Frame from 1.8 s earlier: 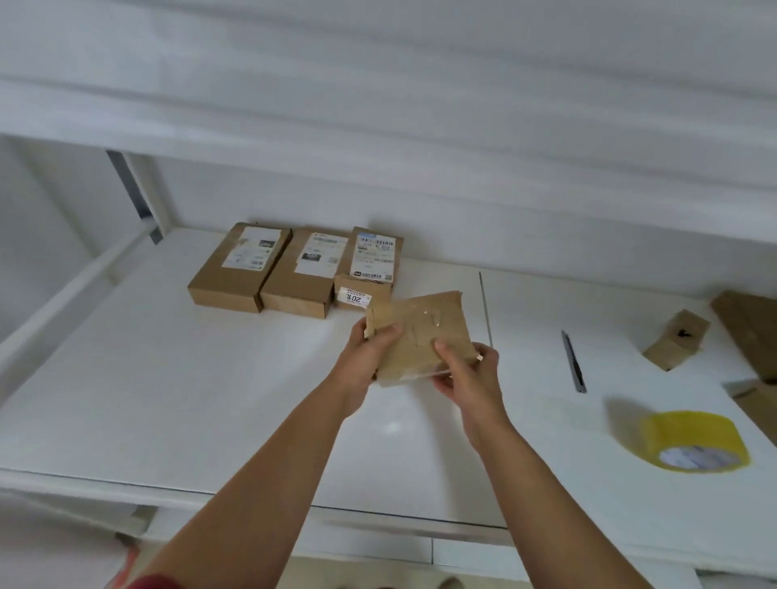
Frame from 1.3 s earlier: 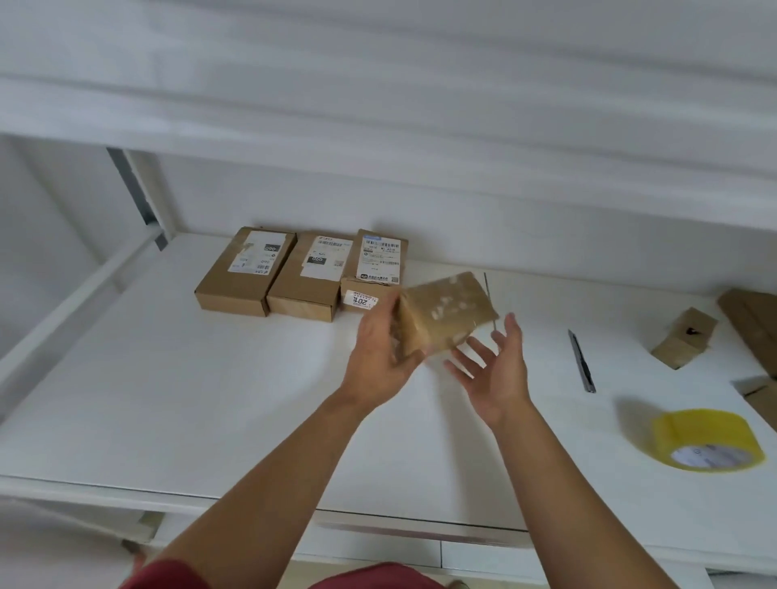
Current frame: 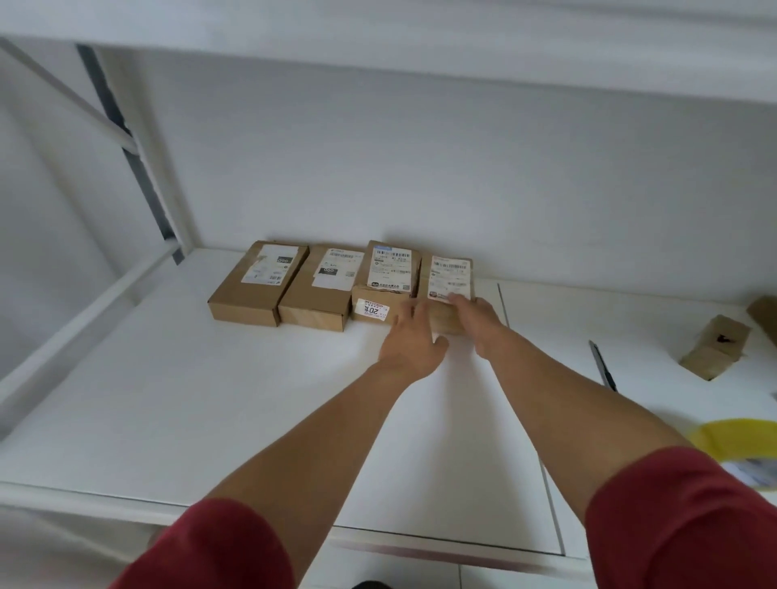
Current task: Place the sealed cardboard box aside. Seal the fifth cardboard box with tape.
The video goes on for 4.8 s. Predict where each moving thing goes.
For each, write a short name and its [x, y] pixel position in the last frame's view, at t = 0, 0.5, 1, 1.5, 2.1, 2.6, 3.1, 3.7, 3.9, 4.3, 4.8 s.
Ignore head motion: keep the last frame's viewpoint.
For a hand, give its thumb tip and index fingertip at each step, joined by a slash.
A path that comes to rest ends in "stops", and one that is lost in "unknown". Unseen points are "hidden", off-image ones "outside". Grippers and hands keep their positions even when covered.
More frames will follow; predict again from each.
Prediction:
flat cardboard box with one tear: outside outside outside outside outside outside [747, 491] [734, 495] stops
yellow tape roll: [741, 449] [741, 449] [741, 449] [741, 449] [741, 449] [746, 426] [730, 385] [718, 384] [719, 372] [722, 364] [762, 358]
left hand: [440, 337]/[428, 303] [491, 342]/[480, 316] [752, 374]/[731, 349] outside outside [756, 429]/[743, 412] [735, 386]/[730, 368] [738, 391]/[697, 357] [630, 376]/[620, 361] [602, 418]/[625, 410] [599, 405]/[616, 407]
right hand: [450, 292]/[458, 303] [511, 311]/[510, 308] outside outside outside outside outside [741, 382]/[712, 349] [736, 369]/[718, 341] [743, 361]/[724, 338] outside/[770, 330]

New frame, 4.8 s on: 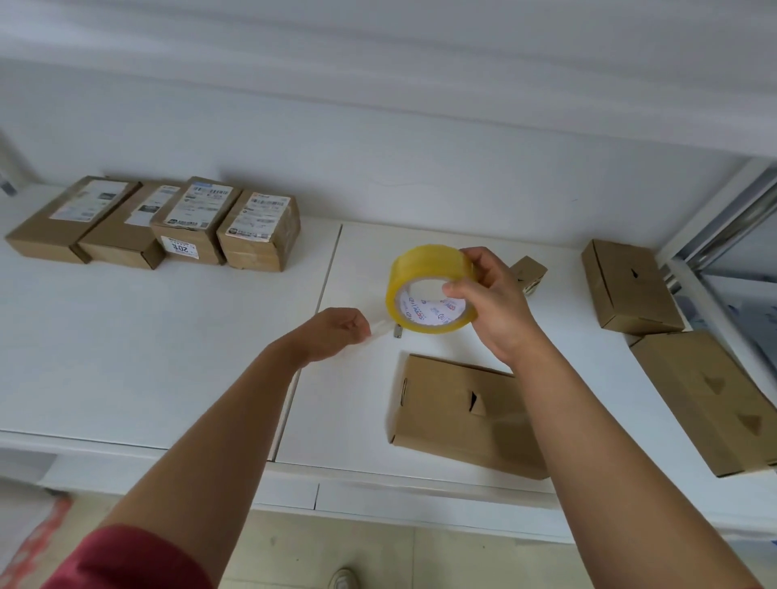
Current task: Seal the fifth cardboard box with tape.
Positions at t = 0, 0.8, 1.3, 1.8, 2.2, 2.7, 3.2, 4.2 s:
flat cardboard box with one tear: [467, 414] [467, 414] [464, 414] [462, 413] [467, 413] [467, 413] [404, 395] [385, 392]
yellow tape roll: [431, 289] [565, 341] [588, 342] [588, 342] [529, 337] [538, 339] [540, 339] [630, 368]
left hand: [359, 336]/[366, 338] [459, 329]/[461, 319] [438, 340]/[446, 321] [434, 335]/[446, 316] [436, 333]/[451, 316] [440, 326]/[445, 310] [450, 336]/[452, 315] [469, 291]/[482, 291]
right hand: [445, 289]/[447, 263] [588, 351]/[580, 325] [475, 405]/[486, 362] [469, 391]/[484, 360] [535, 345]/[533, 305] [554, 347]/[580, 334] [451, 368]/[474, 365] [650, 374]/[642, 351]

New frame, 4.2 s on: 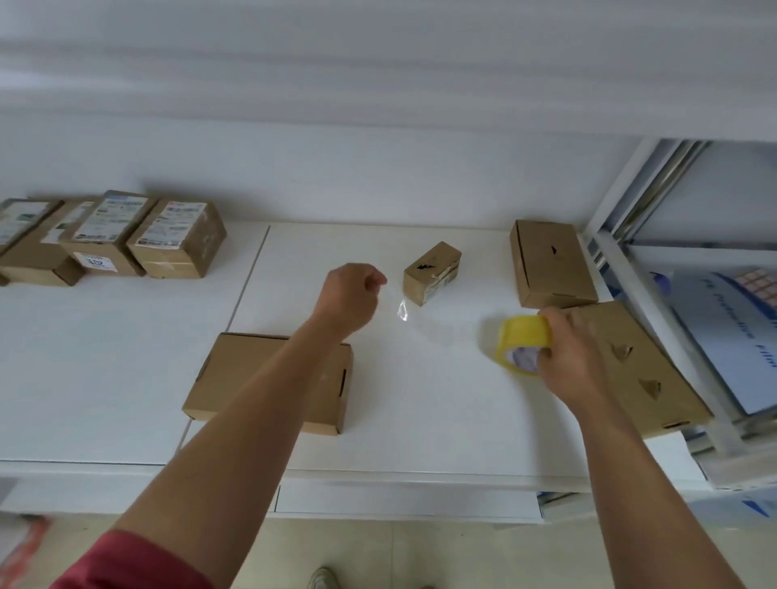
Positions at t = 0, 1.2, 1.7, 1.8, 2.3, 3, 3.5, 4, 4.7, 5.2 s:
yellow tape roll: [527, 344] [536, 378] stops
slim metal utility knife: [303, 288] [303, 288] [309, 305] [314, 284] [425, 233] [475, 282] [518, 308] [472, 324] [445, 349] [441, 341]
left hand: [361, 280]/[378, 279] [291, 316]/[295, 314] [269, 326]/[271, 324] [271, 327]/[272, 325] [281, 308]/[286, 302] [270, 327]/[272, 317] [321, 339]/[323, 331] [319, 362]/[334, 346] [330, 364]/[342, 367] [335, 360]/[337, 339]
right hand: [549, 348]/[541, 326] [366, 276]/[382, 283] [325, 296]/[319, 296] [336, 276]/[330, 280] [430, 238]/[429, 241] [467, 275]/[457, 275] [499, 336]/[509, 323] [461, 343]/[461, 327] [445, 330]/[428, 338] [425, 335]/[424, 344]

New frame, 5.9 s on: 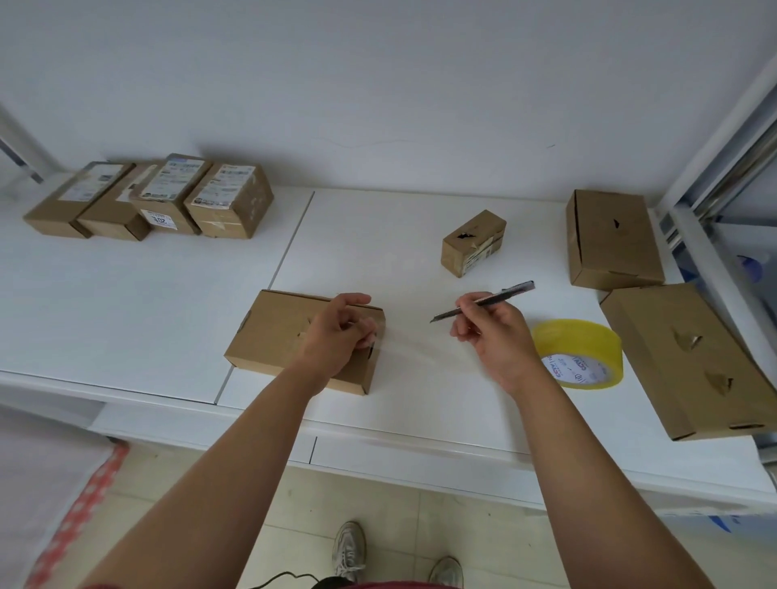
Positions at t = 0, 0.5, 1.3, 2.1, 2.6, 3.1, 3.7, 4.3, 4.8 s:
slim metal utility knife: [483, 301] [462, 306] [451, 304] [474, 295] [443, 316] [471, 312] stops
piece of clear tape: hidden hidden hidden hidden hidden [400, 338] [400, 337] [326, 310] [339, 294]
left hand: [367, 321]/[369, 303] [368, 322]/[369, 304] [367, 325]/[371, 306] [367, 325]/[371, 306] [364, 326]/[372, 308] [367, 325]/[373, 310] [372, 325]/[379, 307] [294, 291]/[300, 261] [304, 289]/[306, 261]
right hand: [463, 304]/[457, 309] [443, 314]/[440, 322] [436, 311]/[434, 321] [456, 295]/[451, 297] [451, 304]/[454, 313] [422, 339]/[423, 341] [420, 336]/[424, 339] [426, 340]/[422, 346] [423, 338]/[420, 333]

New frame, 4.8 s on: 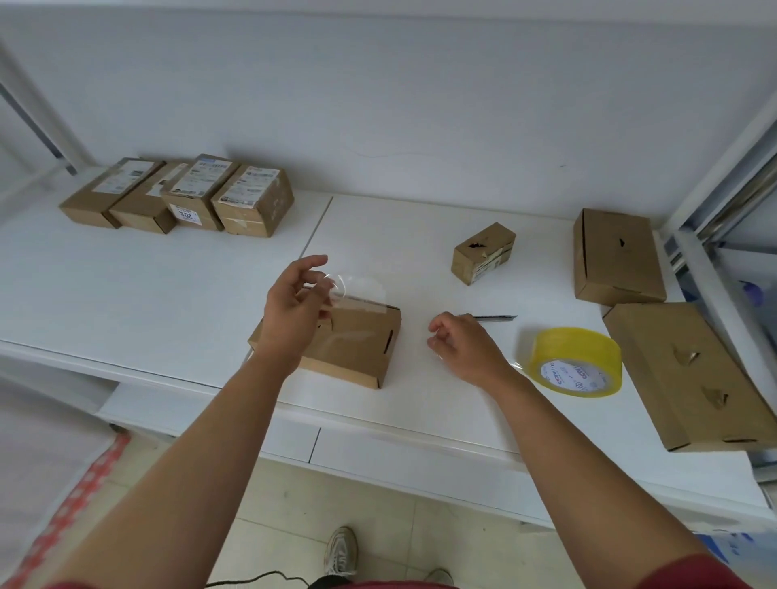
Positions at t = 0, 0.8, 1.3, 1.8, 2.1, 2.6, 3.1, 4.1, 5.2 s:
piece of clear tape: [356, 290] [314, 281] [314, 283] [322, 278] [303, 314] [323, 317] [325, 319] hidden hidden
left hand: [323, 284]/[327, 258] [298, 273]/[303, 250] [302, 273]/[299, 258] [333, 318]/[320, 282] [270, 253]/[306, 288] [304, 304]/[312, 287] [301, 313]/[316, 300] [309, 349]/[327, 309] [467, 382]/[469, 344]
right hand: [431, 340]/[428, 335] [335, 287]/[328, 291] [333, 287]/[325, 285] [351, 283]/[346, 278] [337, 312]/[329, 313] [347, 315]/[346, 322] [350, 317]/[355, 323] [326, 345]/[342, 315] [559, 334]/[582, 349]

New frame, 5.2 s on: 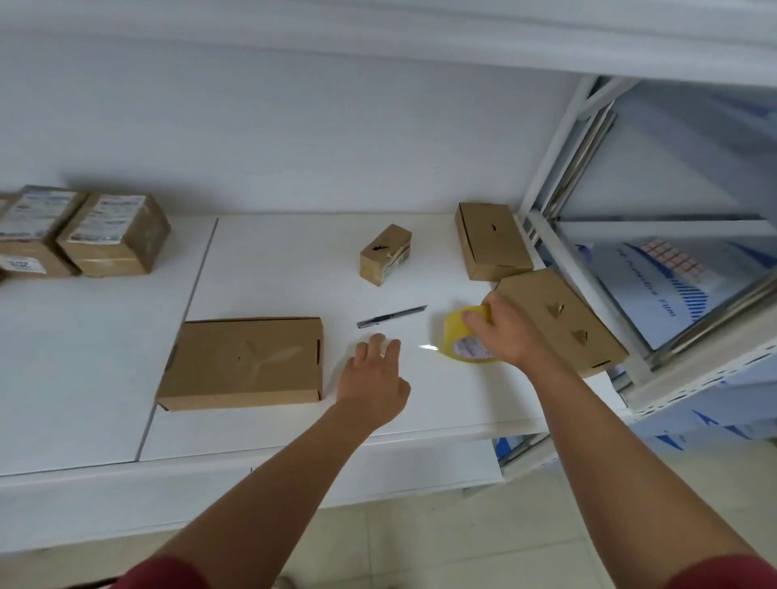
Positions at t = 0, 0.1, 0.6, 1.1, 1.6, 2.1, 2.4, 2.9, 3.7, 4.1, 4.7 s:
yellow tape roll: [471, 334] [472, 336] [476, 315] [450, 260] [517, 235] [540, 285] [533, 291] [426, 335] [240, 416] [168, 470] [132, 469]
left hand: [398, 376]/[392, 340] [393, 370]/[385, 332] [374, 351]/[374, 336] [370, 352]/[374, 350] [362, 320]/[381, 325] [326, 300]/[382, 323] [354, 343]/[359, 345] [244, 354]/[234, 370] [197, 329]/[204, 323] [254, 315]/[255, 306] [259, 309]/[250, 302]
right hand: [466, 314]/[486, 322] [464, 314]/[484, 323] [480, 289]/[493, 304] [478, 233]/[477, 242] [568, 203]/[557, 216] [579, 254]/[564, 261] [569, 259]/[554, 266] [453, 287]/[452, 298] [299, 381]/[318, 407] [256, 411]/[220, 403] [213, 417]/[187, 408]

